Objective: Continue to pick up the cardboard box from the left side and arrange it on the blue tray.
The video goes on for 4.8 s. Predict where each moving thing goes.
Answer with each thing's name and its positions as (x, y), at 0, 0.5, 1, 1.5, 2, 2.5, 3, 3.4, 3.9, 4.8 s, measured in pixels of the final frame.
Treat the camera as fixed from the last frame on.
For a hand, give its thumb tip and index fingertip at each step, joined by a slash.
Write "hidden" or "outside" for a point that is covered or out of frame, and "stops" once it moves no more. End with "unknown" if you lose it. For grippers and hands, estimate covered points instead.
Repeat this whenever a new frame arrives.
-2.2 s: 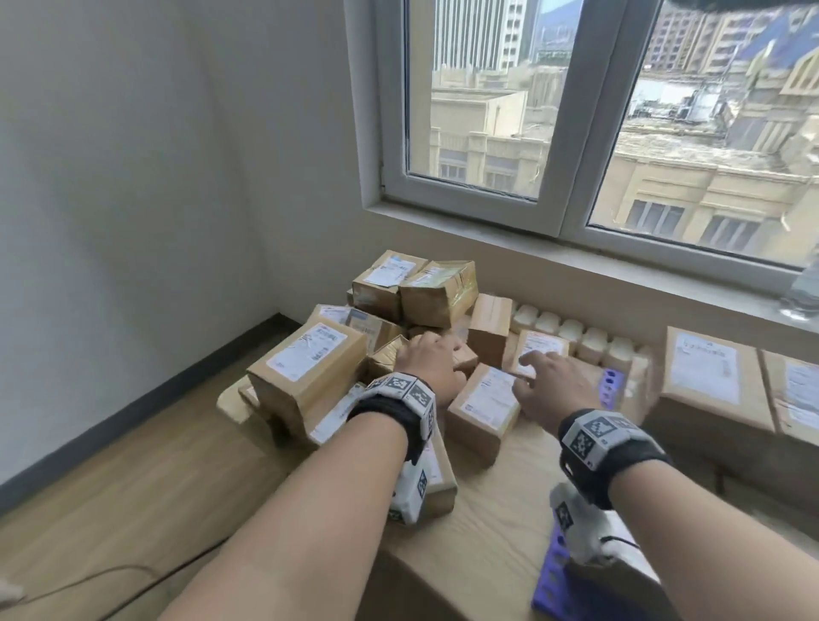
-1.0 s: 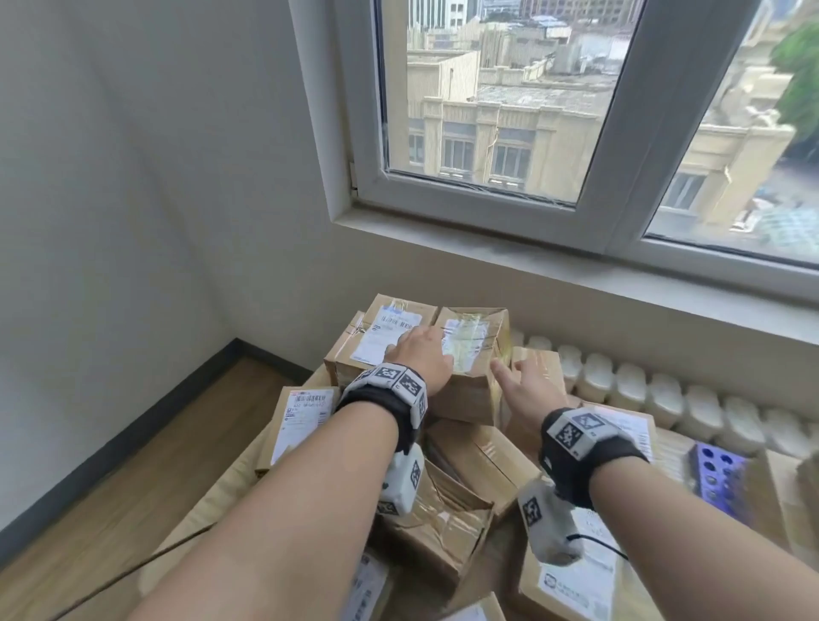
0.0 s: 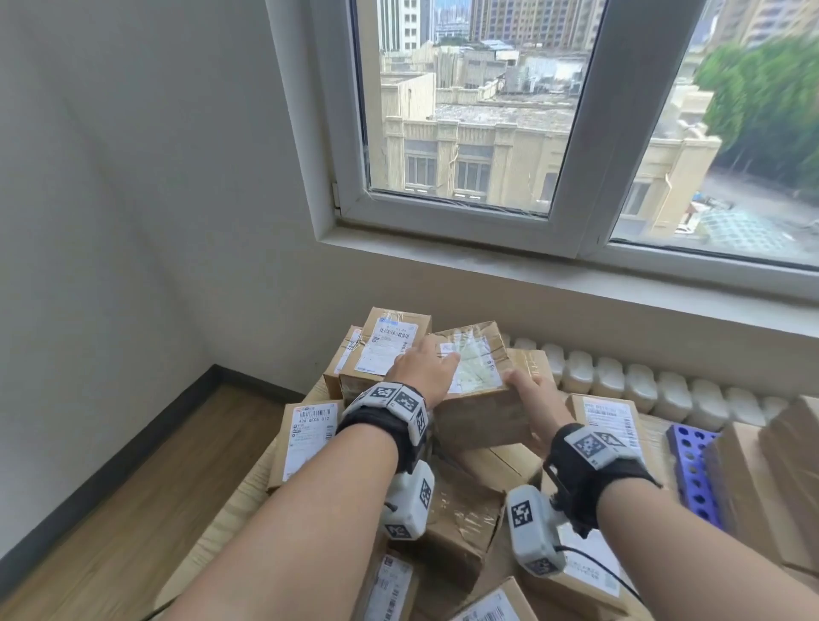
cardboard box with shiny tape over its label: (476, 382) (553, 431) (757, 573) outside outside outside outside outside stops
large cardboard box with white label: (300, 530) (300, 530) (300, 530) (300, 530) (300, 530) (300, 530) (300, 530) (300, 530) (300, 530) (342, 532)
left hand: (454, 351)/(437, 347) (511, 383)/(471, 383) (707, 479)/(649, 506) outside outside outside outside outside (491, 554)/(510, 543) (295, 512)/(283, 470)
right hand: (503, 370)/(514, 382) (615, 439)/(596, 450) outside outside outside outside outside outside (609, 581)/(600, 573) (370, 530)/(392, 529)

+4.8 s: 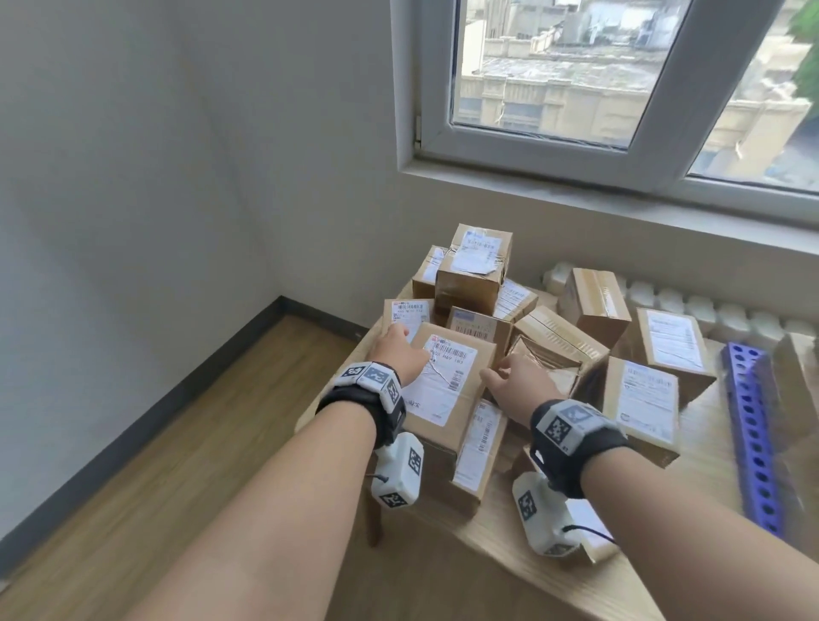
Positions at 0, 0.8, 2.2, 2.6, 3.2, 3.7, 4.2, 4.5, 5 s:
large cardboard box with white label: (442, 387) (485, 384) outside outside outside outside outside stops
left hand: (424, 349)/(407, 326) (467, 344)/(449, 353) outside outside outside outside outside outside outside
right hand: (480, 367)/(494, 373) (499, 365)/(512, 376) outside outside outside outside outside outside outside

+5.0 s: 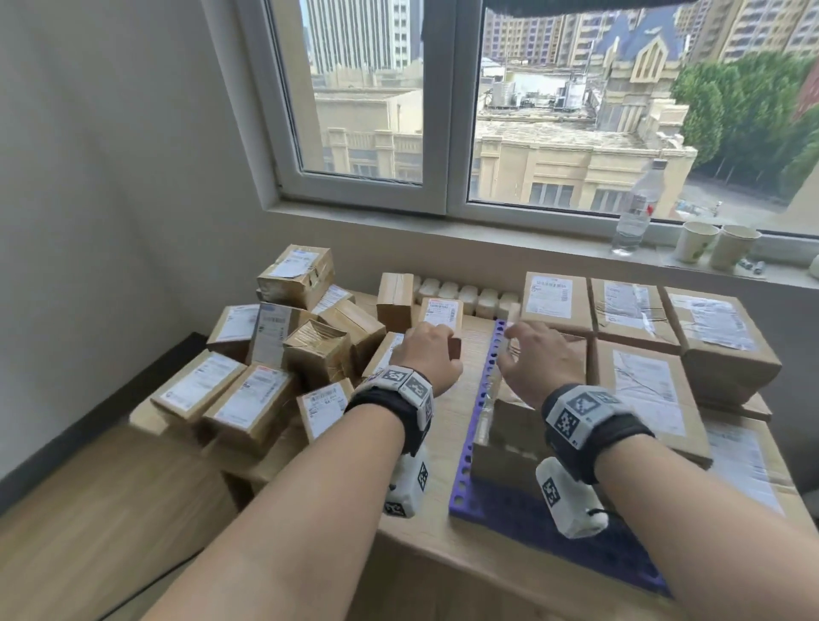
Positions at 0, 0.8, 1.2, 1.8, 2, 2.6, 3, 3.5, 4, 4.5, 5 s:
worn cardboard box with loose blue-marked label: (296, 277) (296, 277) (296, 277) (296, 277) (296, 277) (297, 272) (295, 261) (302, 244) (339, 259) (408, 302) (556, 390)
left hand: (457, 357)/(448, 332) (244, 351)/(248, 330) (234, 321)/(237, 309) (255, 277)/(258, 265) (261, 271)/(263, 263) (281, 272)/(277, 276) (283, 264)/(279, 270) (292, 241)/(285, 253) (328, 255)/(326, 263) (393, 294)/(402, 305) (524, 369)/(537, 373)
right hand: (500, 346)/(502, 330) (289, 340)/(301, 332) (272, 309)/(282, 307) (293, 271)/(306, 270) (298, 270)/(313, 272) (297, 276)/(310, 290) (299, 272)/(300, 272) (309, 261)/(304, 260) (334, 277)/(350, 276) (409, 336)/(423, 332) (565, 413)/(575, 418)

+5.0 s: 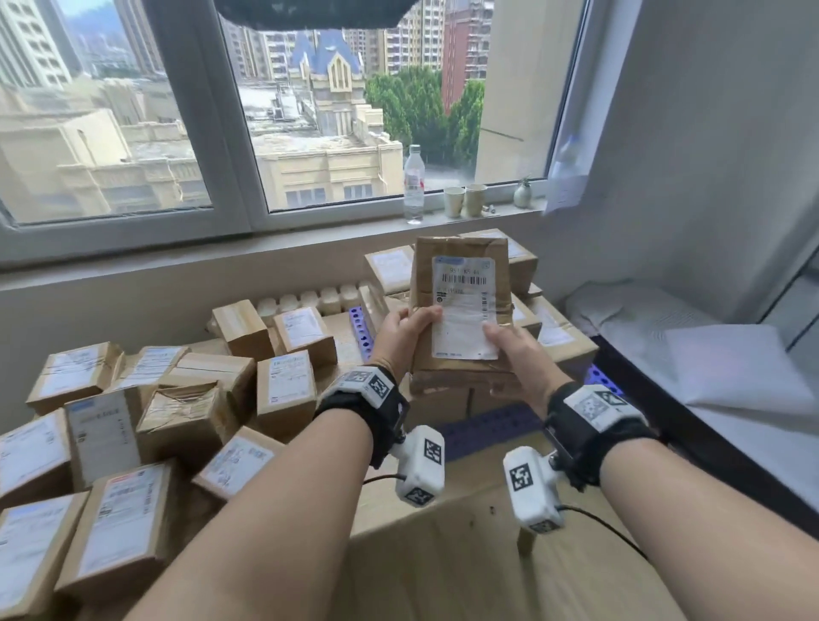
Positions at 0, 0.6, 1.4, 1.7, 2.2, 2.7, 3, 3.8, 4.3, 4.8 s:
worn cardboard box with loose blue-marked label: (462, 314) (591, 271) (587, 248) (561, 285) (548, 299) (548, 300) (545, 301) (539, 294) stops
left hand: (442, 305)/(436, 314) (568, 257)/(568, 275) (559, 236)/(559, 256) (517, 264)/(503, 264) (514, 291)/(495, 274) (514, 292)/(496, 274) (515, 292)/(495, 274) (495, 288)/(481, 279) (438, 321)/(428, 313) (320, 390)/(311, 383)
right hand: (481, 321)/(478, 328) (608, 277)/(594, 292) (598, 237)/(583, 259) (564, 276)/(557, 295) (551, 288)/(544, 316) (548, 282)/(544, 315) (545, 288)/(544, 314) (525, 272)/(517, 276) (469, 299)/(462, 306) (366, 361)/(362, 368)

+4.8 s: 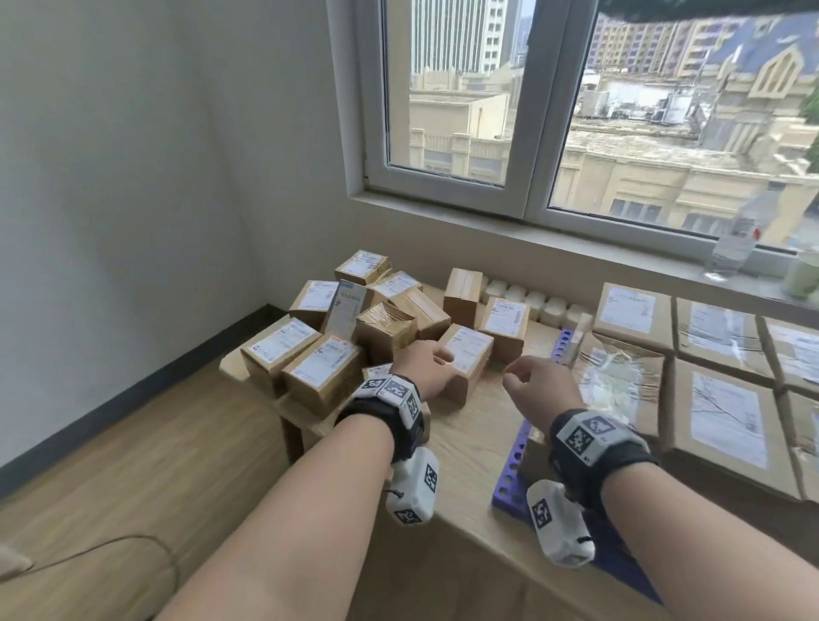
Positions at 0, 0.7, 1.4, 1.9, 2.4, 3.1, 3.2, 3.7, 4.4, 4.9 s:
small cardboard box with wrinkled taped end: (385, 330) (385, 330) (385, 330) (388, 324) (392, 292) (396, 282) (405, 281) (462, 287) (615, 295) (696, 233)
left hand: (452, 366)/(453, 357) (360, 355)/(363, 346) (355, 308)/(357, 302) (367, 306)/(367, 308) (366, 256)/(370, 285) (383, 272)/(388, 279) (387, 275)/(399, 276) (455, 289)/(477, 243) (602, 287)/(624, 245) (684, 240)/(661, 244)
right hand: (507, 371)/(500, 375) (415, 362)/(411, 367) (382, 331)/(403, 307) (382, 331)/(409, 309) (391, 301)/(424, 272) (402, 295)/(420, 268) (425, 283)/(443, 272) (481, 285)/(502, 213) (627, 302)/(666, 242) (716, 256)/(750, 260)

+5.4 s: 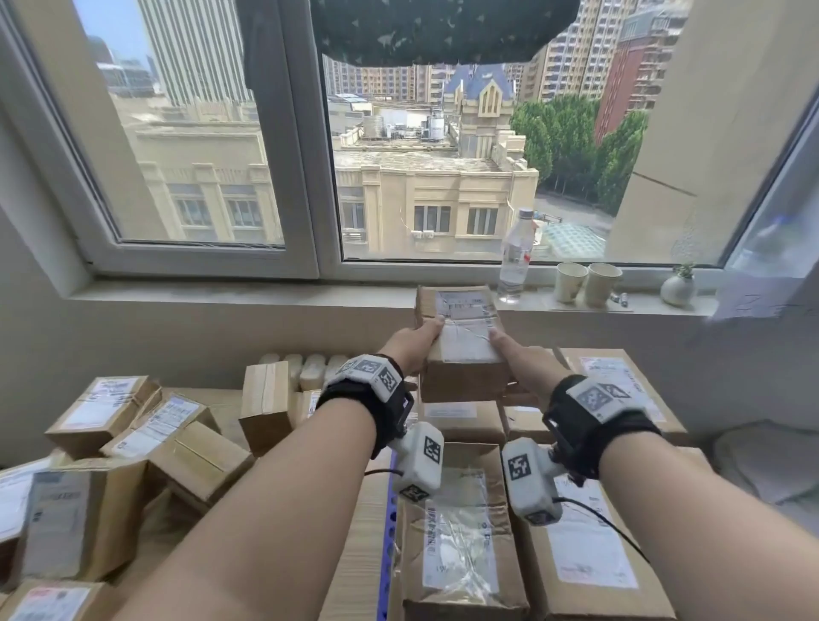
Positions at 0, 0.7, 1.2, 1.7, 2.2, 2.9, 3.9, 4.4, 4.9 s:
small cardboard box with wrinkled taped end: (461, 341) (461, 368) stops
flat cardboard box with blue-marked label: (77, 521) (77, 521) (77, 521) (77, 521) (77, 521) (77, 521) (79, 505) (88, 490) (157, 521)
left hand: (444, 313)/(437, 344) (440, 345)/(436, 376) (437, 333)/(419, 357) (379, 393)/(368, 374) (220, 442)/(227, 426) (25, 444)/(38, 429) (49, 492)/(56, 452) (61, 477)/(88, 432) (92, 492)/(154, 449)
right hand: (486, 329)/(491, 363) (481, 350)/(490, 383) (499, 340)/(506, 355) (429, 383)/(429, 381) (267, 422)/(269, 424) (97, 447)/(109, 444) (78, 473)/(107, 466) (102, 447)/(124, 439) (161, 491)/(205, 464)

